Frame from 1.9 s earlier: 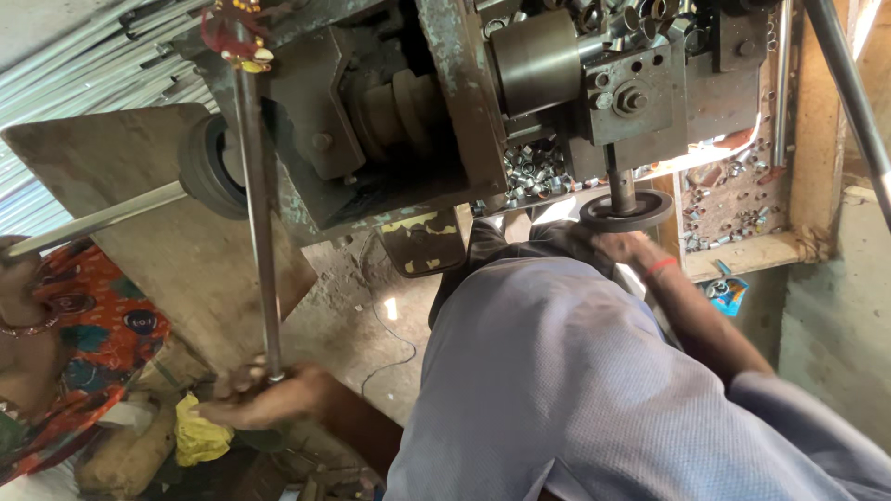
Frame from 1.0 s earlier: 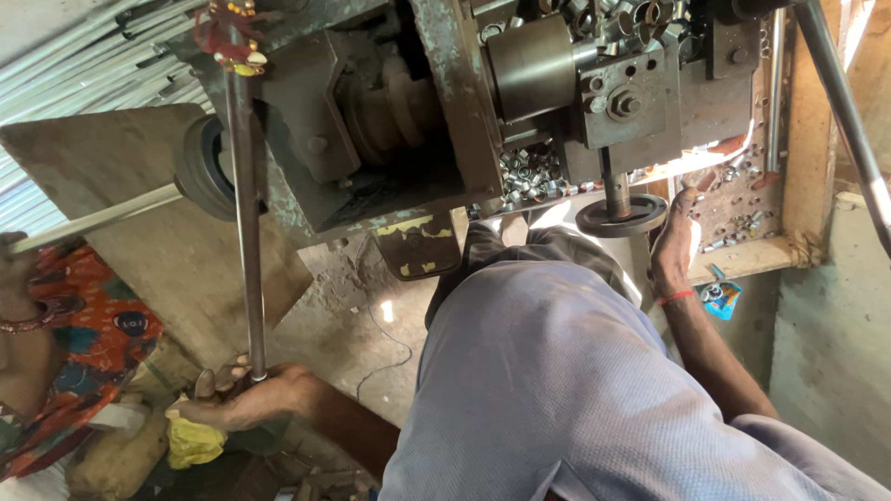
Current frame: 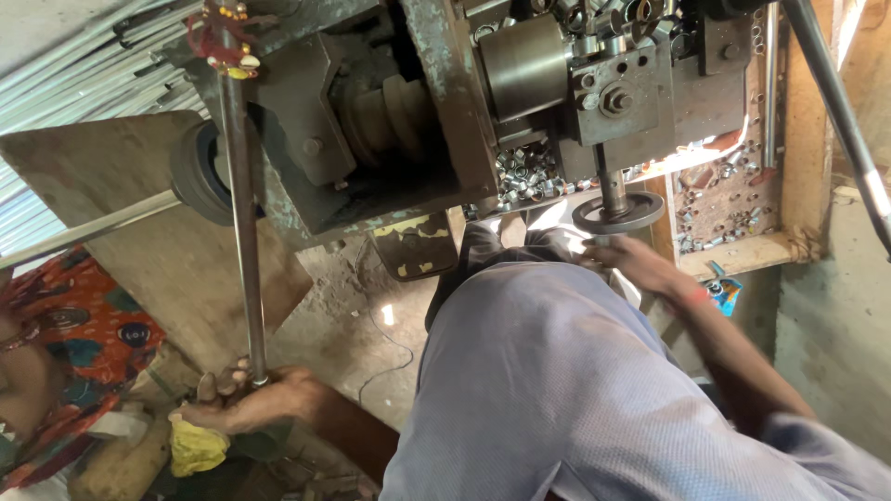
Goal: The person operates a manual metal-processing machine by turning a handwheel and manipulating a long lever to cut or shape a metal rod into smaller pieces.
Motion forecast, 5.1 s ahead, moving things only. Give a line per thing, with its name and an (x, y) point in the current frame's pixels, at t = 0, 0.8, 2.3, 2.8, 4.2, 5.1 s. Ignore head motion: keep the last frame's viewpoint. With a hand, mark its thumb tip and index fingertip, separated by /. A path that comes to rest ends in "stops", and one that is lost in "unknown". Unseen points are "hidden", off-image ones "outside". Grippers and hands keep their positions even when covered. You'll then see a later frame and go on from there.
right hand: (599, 238)/(582, 239) (597, 225)/(590, 223) (603, 243)/(585, 238) (589, 234)/(583, 233) (582, 222)/(584, 239) (589, 237)/(579, 239)

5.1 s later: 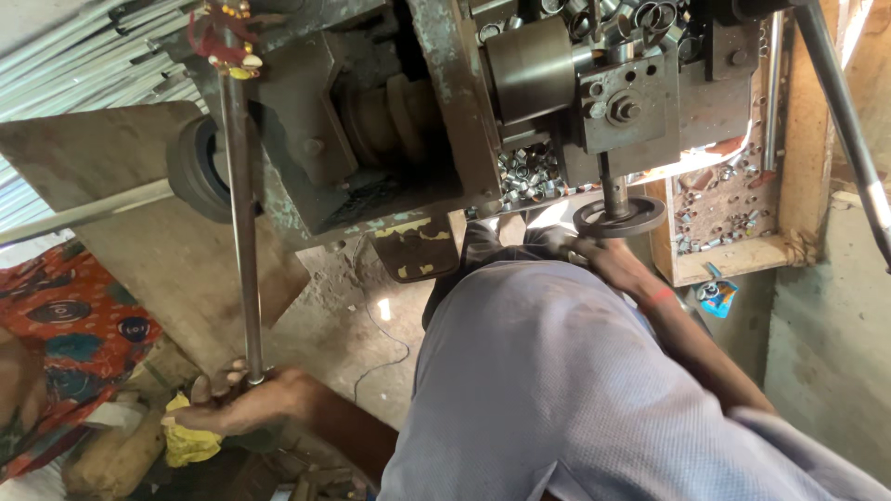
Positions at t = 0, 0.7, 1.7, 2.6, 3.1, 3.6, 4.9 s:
right hand: (590, 239)/(579, 241) (690, 194)/(645, 213) (618, 209)/(609, 210) (630, 224)/(613, 223) (693, 192)/(637, 215) (700, 183)/(667, 226) (614, 231)/(596, 225)

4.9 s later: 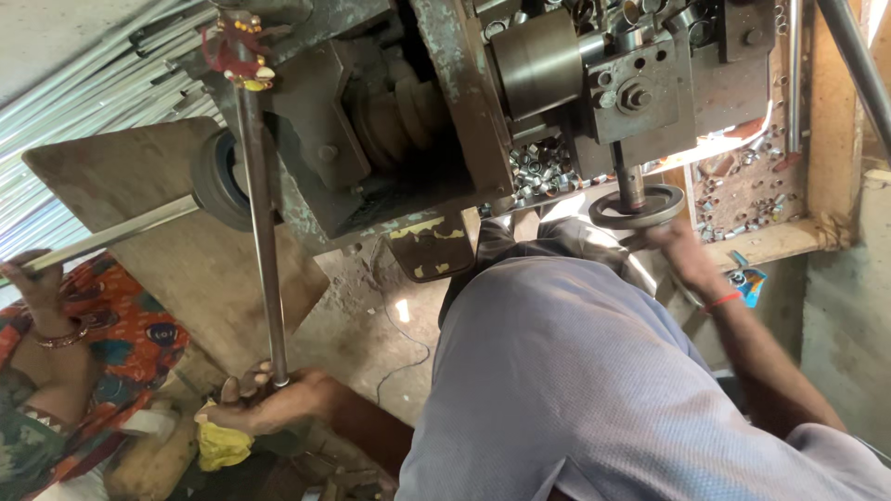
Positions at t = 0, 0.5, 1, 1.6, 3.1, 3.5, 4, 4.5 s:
right hand: (632, 222)/(612, 217) (692, 185)/(651, 208) (719, 168)/(677, 199) (641, 218)/(629, 221) (708, 167)/(660, 185) (711, 173)/(663, 204) (638, 213)/(631, 224) (602, 215)/(602, 205)

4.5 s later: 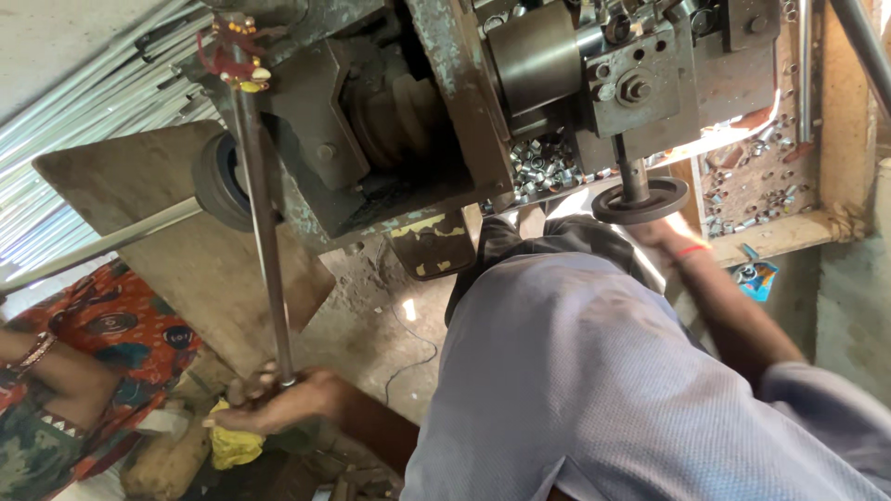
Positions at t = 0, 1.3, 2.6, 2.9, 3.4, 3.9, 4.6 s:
left hand: (208, 423)/(241, 392) (205, 420)/(242, 388) (201, 425)/(242, 390) (203, 427)/(241, 388) (206, 426)/(242, 386) (205, 422)/(242, 389) (233, 422)/(257, 388)
right hand: (606, 209)/(607, 200) (698, 172)/(672, 215) (647, 209)/(639, 200) (651, 196)/(626, 213) (714, 159)/(659, 181) (638, 193)/(627, 229) (629, 203)/(636, 202)

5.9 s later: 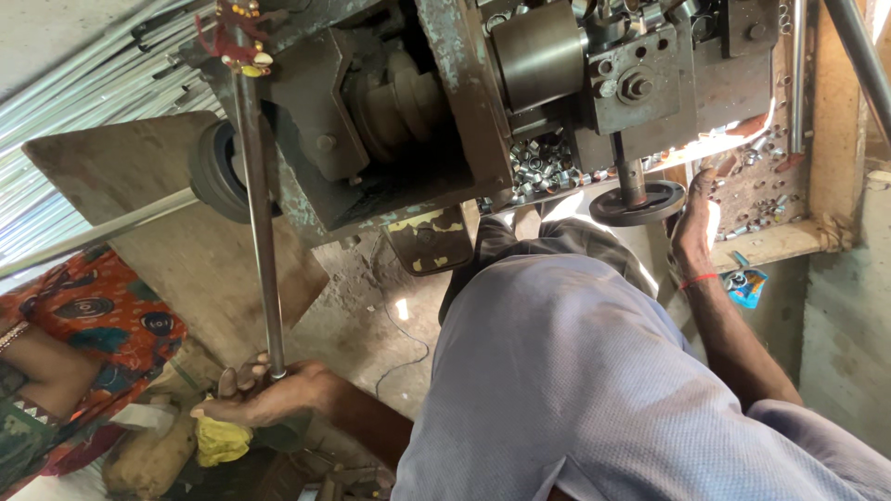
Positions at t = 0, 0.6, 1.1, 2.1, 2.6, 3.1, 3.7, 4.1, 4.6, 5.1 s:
right hand: (719, 158)/(685, 149) (641, 206)/(633, 219) (622, 210)/(620, 208) (708, 163)/(666, 194) (621, 211)/(614, 228) (624, 241)/(610, 237) (633, 219)/(617, 216) (651, 192)/(628, 223) (707, 169)/(667, 208) (594, 210)/(601, 219)

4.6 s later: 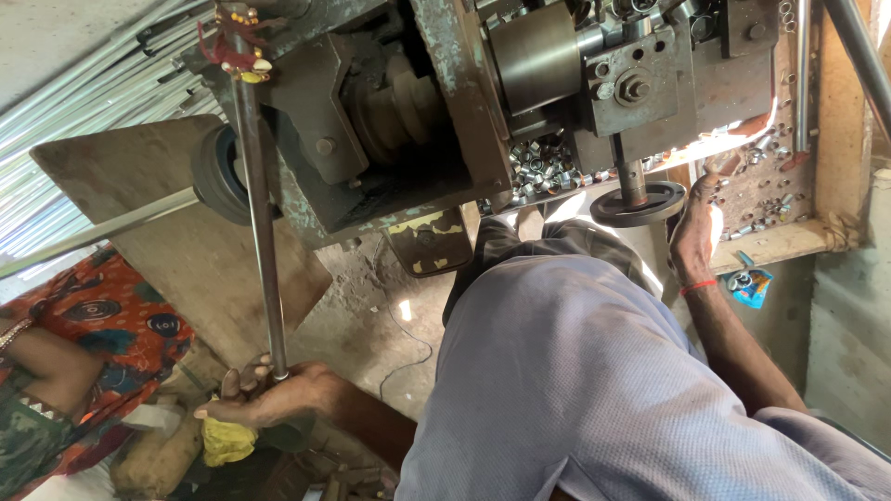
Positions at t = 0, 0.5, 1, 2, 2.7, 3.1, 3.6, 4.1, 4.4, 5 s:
right hand: (708, 169)/(669, 208) (595, 211)/(603, 220) (601, 227)/(601, 235) (680, 186)/(644, 220) (713, 160)/(679, 200) (607, 208)/(616, 243) (600, 231)/(593, 228) (608, 225)/(597, 227) (614, 211)/(619, 210) (710, 169)/(684, 216)

